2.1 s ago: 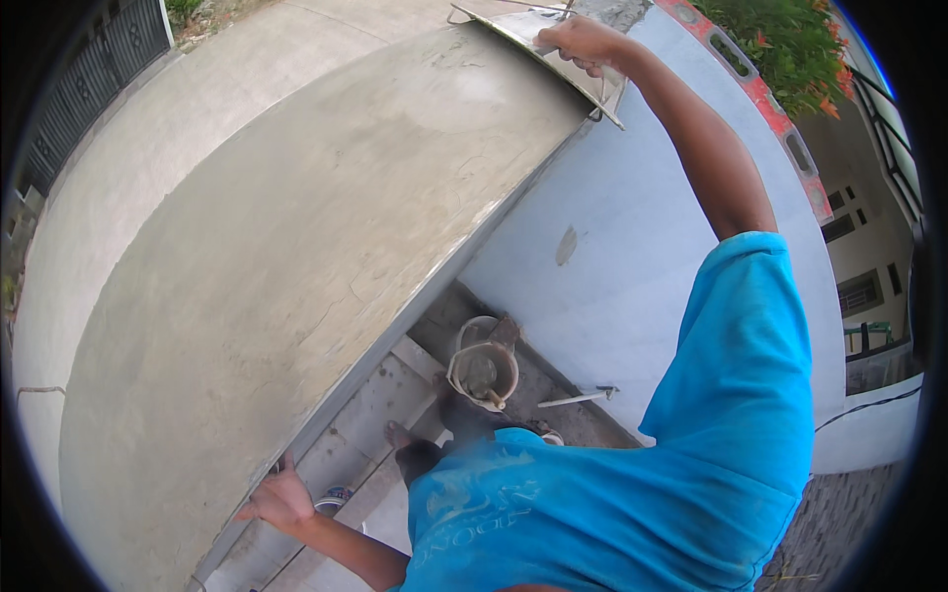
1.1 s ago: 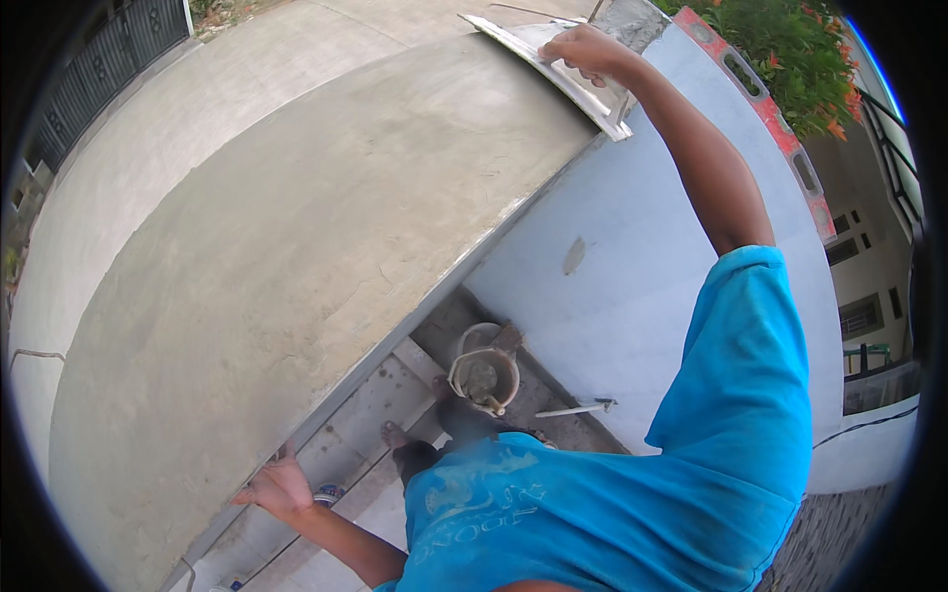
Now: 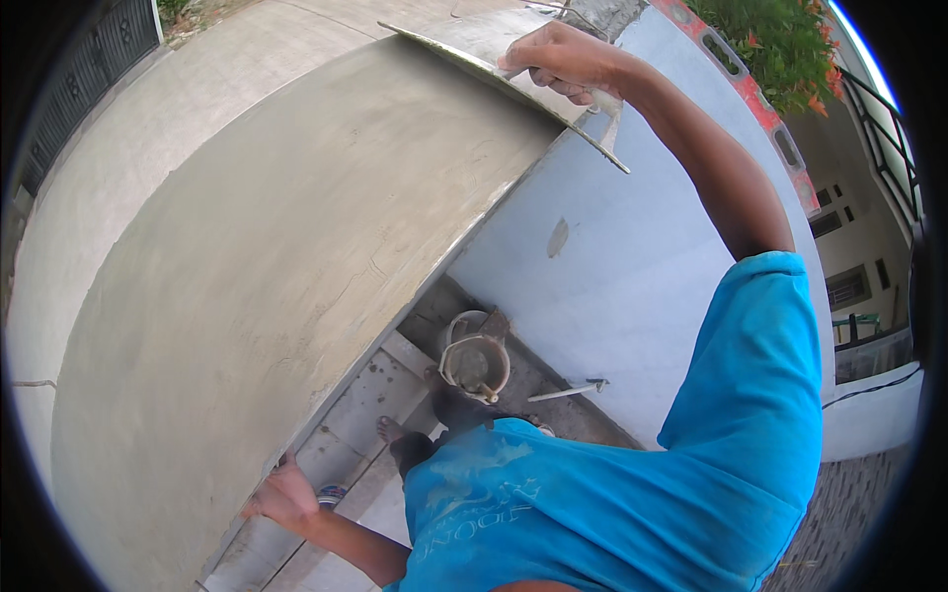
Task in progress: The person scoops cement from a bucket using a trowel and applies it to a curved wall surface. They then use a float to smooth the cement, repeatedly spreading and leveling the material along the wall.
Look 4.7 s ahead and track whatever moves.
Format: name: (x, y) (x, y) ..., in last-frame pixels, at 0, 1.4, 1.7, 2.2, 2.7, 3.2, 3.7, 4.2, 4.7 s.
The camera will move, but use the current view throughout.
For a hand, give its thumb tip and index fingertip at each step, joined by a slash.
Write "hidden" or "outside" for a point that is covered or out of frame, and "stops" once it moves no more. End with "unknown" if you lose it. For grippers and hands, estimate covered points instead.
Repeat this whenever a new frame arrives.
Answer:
white plastering float: (518, 89) (482, 111) (365, 252) (278, 297) (302, 373) (236, 389) (442, 131) (525, 67) (406, 153)
left hand: (223, 519)/(228, 447) (222, 510)/(236, 447) (224, 507)/(240, 450) (218, 503)/(235, 460) (220, 489)/(232, 453) (263, 459)/(266, 435) (240, 484)/(263, 454) (195, 537)/(225, 470) (203, 543)/(222, 454)
right hand: (505, 63)/(517, 80) (458, 87)/(475, 103) (320, 228)/(358, 217) (296, 264)/(295, 224) (391, 399)/(358, 312) (209, 372)/(223, 335) (417, 101)/(417, 93) (518, 45)/(527, 56) (378, 127)/(393, 128)

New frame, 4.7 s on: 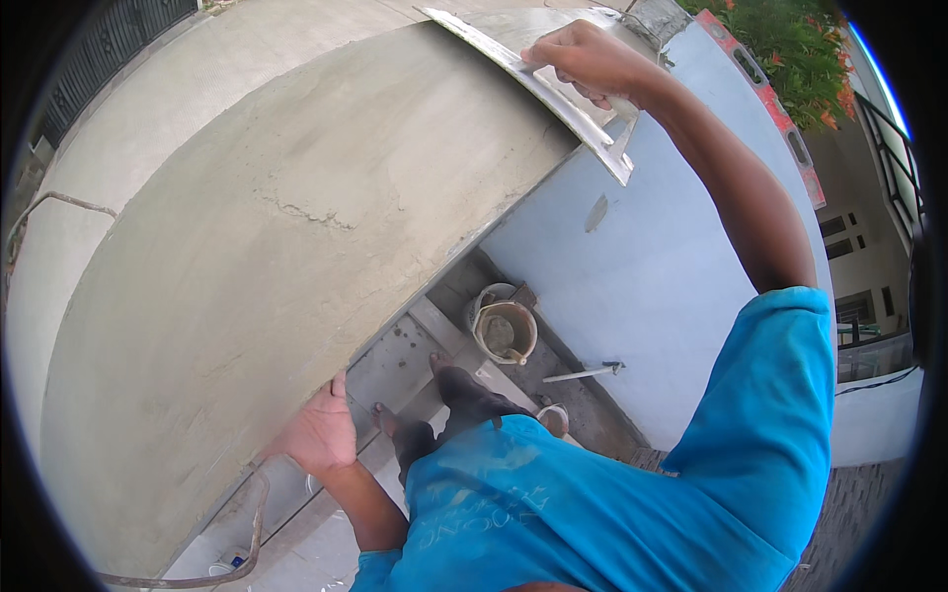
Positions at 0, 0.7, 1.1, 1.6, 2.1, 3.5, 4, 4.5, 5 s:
white plastering float: (541, 86) (582, 189) (518, 83) (575, 92) (596, 58) (493, 26) (494, 59) (607, 49) (539, 62)
left hand: (236, 453)/(276, 356) (237, 433)/(292, 343) (228, 438)/(292, 353) (232, 454)/(277, 357) (238, 453)/(269, 359) (234, 442)/(282, 357) (234, 454)/(269, 368) (236, 450)/(271, 361) (235, 452)/(270, 359)
right hand: (532, 61)/(527, 69) (475, 20)/(444, 61) (537, 68)/(529, 63) (564, 72)/(560, 70) (580, 39)/(584, 52) outside/(503, 3) (501, 37)/(508, 41) (598, 34)/(604, 45) (526, 41)/(543, 62)

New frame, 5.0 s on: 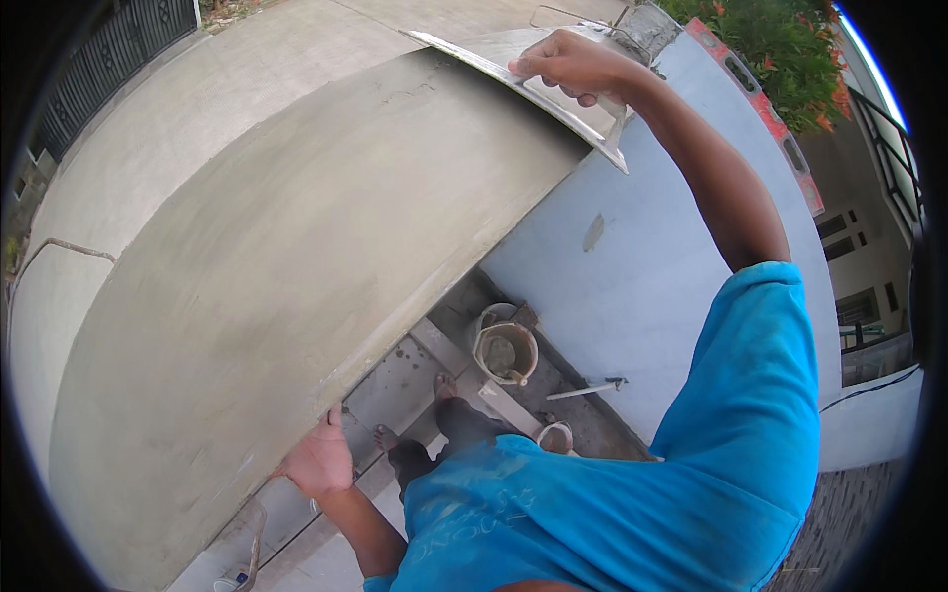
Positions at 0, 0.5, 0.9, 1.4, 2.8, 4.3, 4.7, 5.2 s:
white plastering float: (526, 89) (361, 254) (664, 139) (606, 76) (518, 152) (437, 207) (372, 277) (346, 377)
left hand: (238, 477)/(271, 388) (245, 457)/(299, 374) (237, 462)/(289, 381) (233, 471)/(272, 391) (237, 460)/(272, 393) (252, 455)/(309, 372) (244, 444)/(307, 380) (245, 450)/(304, 388)
right hand: (511, 69)/(530, 89) (310, 232)/(362, 230) (662, 105)/(659, 129) (600, 57)/(606, 71) (502, 120)/(519, 143) (391, 167)/(427, 180) (338, 292)/(399, 260) (387, 365)/(364, 321)

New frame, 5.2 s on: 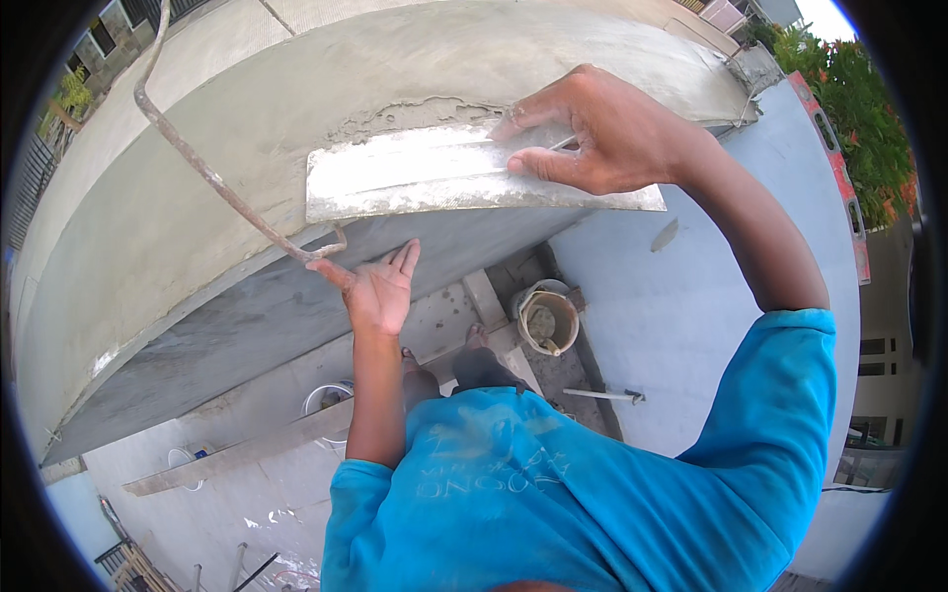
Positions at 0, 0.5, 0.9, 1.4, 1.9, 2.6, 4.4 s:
white plastering float: (477, 172) (554, 95) (415, 153) (649, 109) (593, 96) (464, 10) (588, 82)
left hand: (300, 268)/(374, 248) (313, 263)/(382, 254) (351, 263)/(383, 240) (282, 273)/(311, 264) (292, 270)/(324, 266) (300, 259)/(329, 249) unknown
right hand: (524, 163)/(509, 137) (559, 69)/(561, 54) (427, 112)/(435, 108) (648, 80)/(643, 80) (583, 61)/(593, 78) outside (592, 53)/(576, 53)

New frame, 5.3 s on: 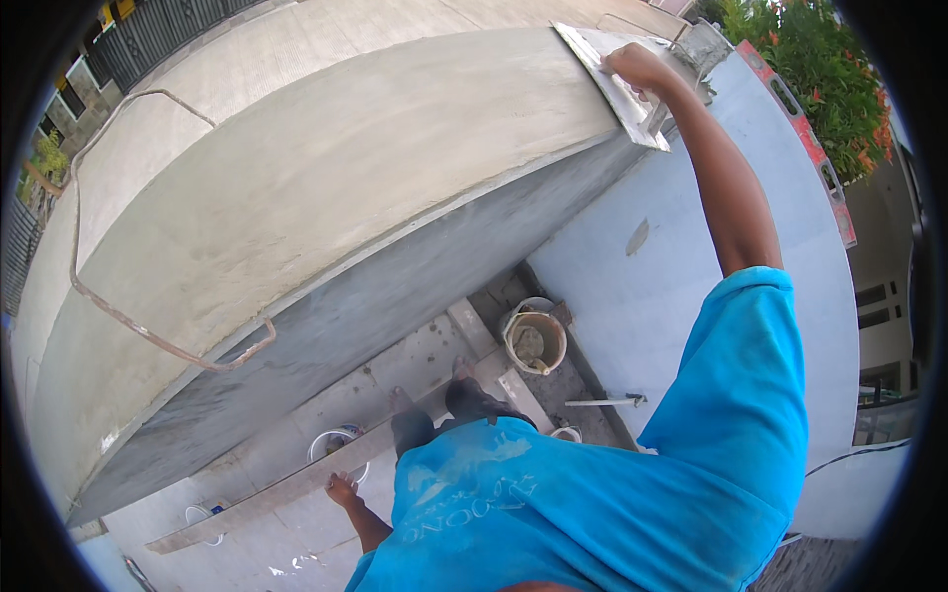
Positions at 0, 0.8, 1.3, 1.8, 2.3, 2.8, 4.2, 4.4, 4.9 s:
white plastering float: (613, 86) (311, 164) (733, 138) (690, 108) (671, 89) (594, 74) (302, 215) (377, 164) (604, 273)
left hand: (329, 472)/(329, 473) (292, 394)/(294, 392) (289, 423)/(286, 425) (285, 347)/(274, 354) (278, 348)/(275, 358) (275, 356)/(276, 356) (331, 355)/(300, 342) (331, 359)/(299, 342) (350, 353)/(320, 341)
right hand: (605, 61)/(617, 77) (271, 122)/(320, 133) (748, 97)/(738, 112) (691, 82)/(693, 100) (660, 66)/(673, 83) (587, 49)/(600, 71) (256, 175)/(311, 172) (325, 111)/(373, 119) (622, 279)/(602, 257)

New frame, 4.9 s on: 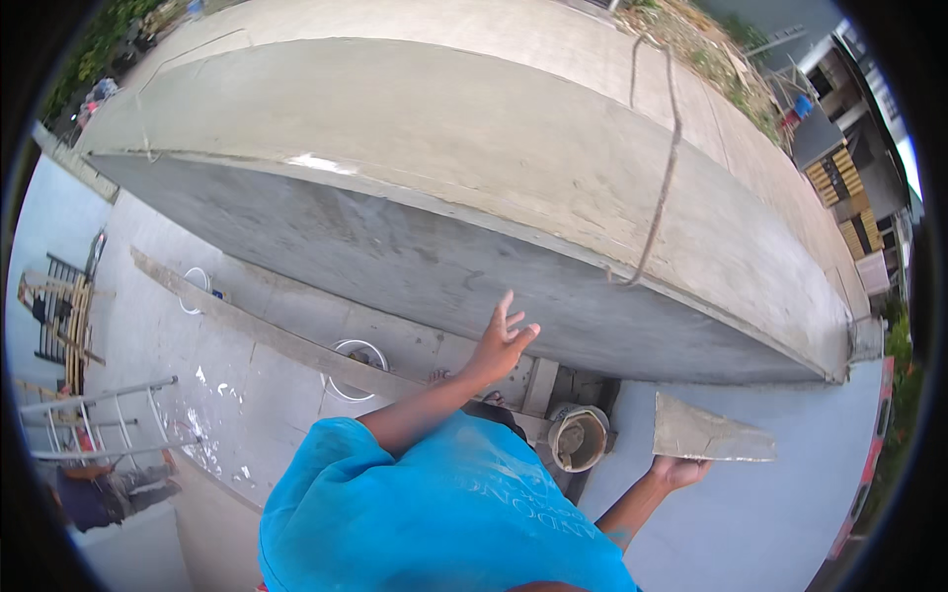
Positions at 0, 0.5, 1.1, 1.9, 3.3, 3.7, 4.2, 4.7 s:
white plastering float: (708, 434) (561, 373) (521, 353) (317, 345) (406, 291) (363, 272) (344, 316) (340, 307)
beige bucket of cement with trowel: (579, 440) (579, 440) (579, 440) (579, 440) (579, 440) (579, 440) (556, 440) (481, 418)
left hand: (534, 327)/(509, 295) (539, 381)/(541, 405) (519, 361)/(523, 367) (347, 355)/(351, 345) (409, 293)/(390, 269) (375, 283)/(355, 261) (359, 304)/(349, 280) (355, 297)/(345, 271)
right hand: (715, 447)/(714, 423) (554, 374)/(543, 374) (517, 371)/(507, 368) (562, 410)/(557, 408) (527, 431)/(521, 428) (549, 441)/(543, 445) (530, 445)/(529, 445) (444, 422)/(441, 422)

